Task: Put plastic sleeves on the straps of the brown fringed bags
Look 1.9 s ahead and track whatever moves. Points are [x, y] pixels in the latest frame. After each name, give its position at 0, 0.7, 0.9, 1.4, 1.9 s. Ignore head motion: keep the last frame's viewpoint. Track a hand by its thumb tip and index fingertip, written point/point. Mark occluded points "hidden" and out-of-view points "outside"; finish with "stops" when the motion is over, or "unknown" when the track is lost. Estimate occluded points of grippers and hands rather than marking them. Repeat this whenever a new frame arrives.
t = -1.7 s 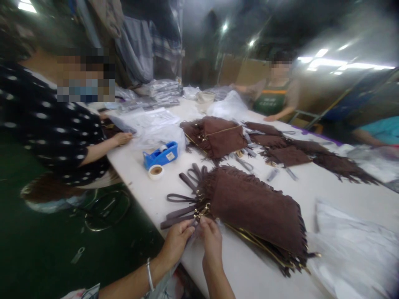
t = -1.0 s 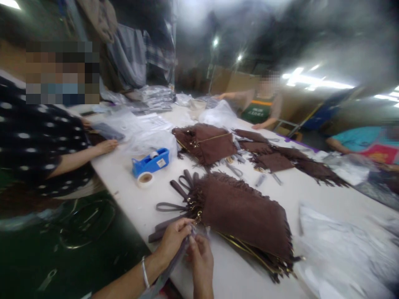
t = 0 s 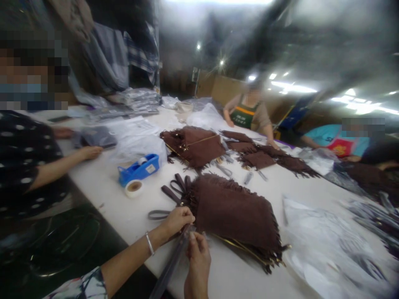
long clear plastic sleeve: [175, 256] [178, 244] [178, 244] [181, 241] hidden
left hand: [194, 219]/[192, 222] [190, 228]/[192, 232] [192, 223]/[192, 228] [195, 221]/[192, 220] unknown

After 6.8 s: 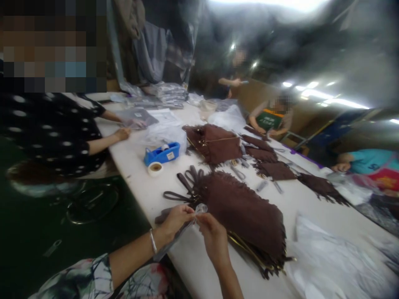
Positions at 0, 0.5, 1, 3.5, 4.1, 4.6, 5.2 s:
long clear plastic sleeve: [182, 230] [187, 222] [189, 221] hidden hidden [192, 236] [191, 230]

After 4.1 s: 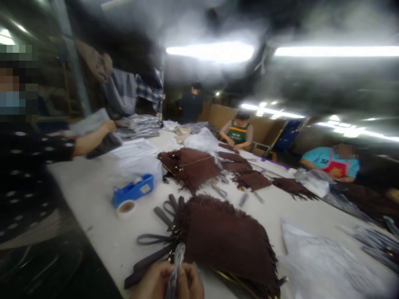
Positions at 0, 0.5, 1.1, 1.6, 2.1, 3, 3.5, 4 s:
brown fringed bag: [228, 241] [228, 241] [228, 241] [228, 241] [228, 241] [228, 240] [333, 261] hidden
long clear plastic sleeve: hidden [170, 294] [169, 285] outside outside outside outside hidden

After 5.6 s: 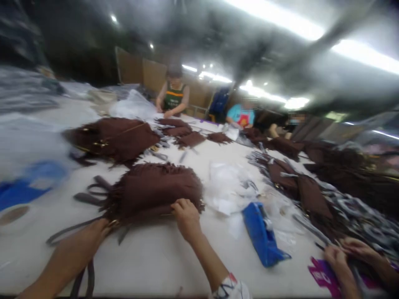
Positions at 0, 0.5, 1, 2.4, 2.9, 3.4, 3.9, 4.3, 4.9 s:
small clear plastic sleeve: [236, 226] [236, 226] [239, 226] [197, 252] [154, 255] [106, 282] [85, 281] [90, 283] [87, 287]
right hand: [176, 211]/[173, 207] [246, 223]/[245, 234] [245, 242]/[244, 237] [203, 241]/[205, 256] [157, 248]/[161, 258] [121, 252]/[128, 261] [117, 234]/[125, 241] [115, 236]/[118, 242] [115, 237]/[118, 239]

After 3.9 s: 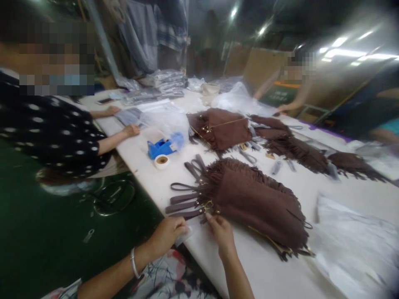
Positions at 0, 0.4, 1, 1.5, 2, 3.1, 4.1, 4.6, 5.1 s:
small clear plastic sleeve: [186, 233] [187, 236] [186, 238] [184, 243] [181, 239] [199, 238] [214, 226] [217, 225] [216, 223]
left hand: [189, 229]/[186, 234] [190, 235]/[187, 240] [192, 234]/[189, 239] [188, 237]/[186, 240] [185, 232]/[183, 233] [208, 228]/[204, 234] [214, 220]/[213, 224] [218, 215]/[213, 226] [220, 211]/[218, 217]
right hand: [208, 213]/[209, 222] [211, 217]/[208, 221] [211, 217]/[208, 218] [211, 217]/[208, 218] [207, 218]/[207, 214] [209, 221]/[209, 227] [223, 212]/[217, 218] [226, 214]/[220, 222] [223, 218]/[219, 217]

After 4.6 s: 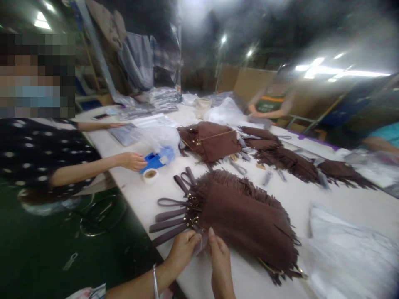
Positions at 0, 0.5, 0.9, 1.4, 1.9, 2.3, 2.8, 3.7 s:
left hand: [202, 234]/[198, 246] [204, 229]/[203, 235] [203, 228]/[206, 233] [204, 230]/[202, 235] [200, 230]/[200, 233] [202, 230]/[199, 231] [199, 229]/[201, 233] [203, 231]/[202, 234]
right hand: [211, 232]/[206, 241] [208, 237]/[206, 236] [208, 234]/[206, 234] [205, 236]/[204, 235] [208, 234]/[208, 235] [208, 235]/[209, 236] [203, 241]/[203, 235] [206, 241]/[204, 237]

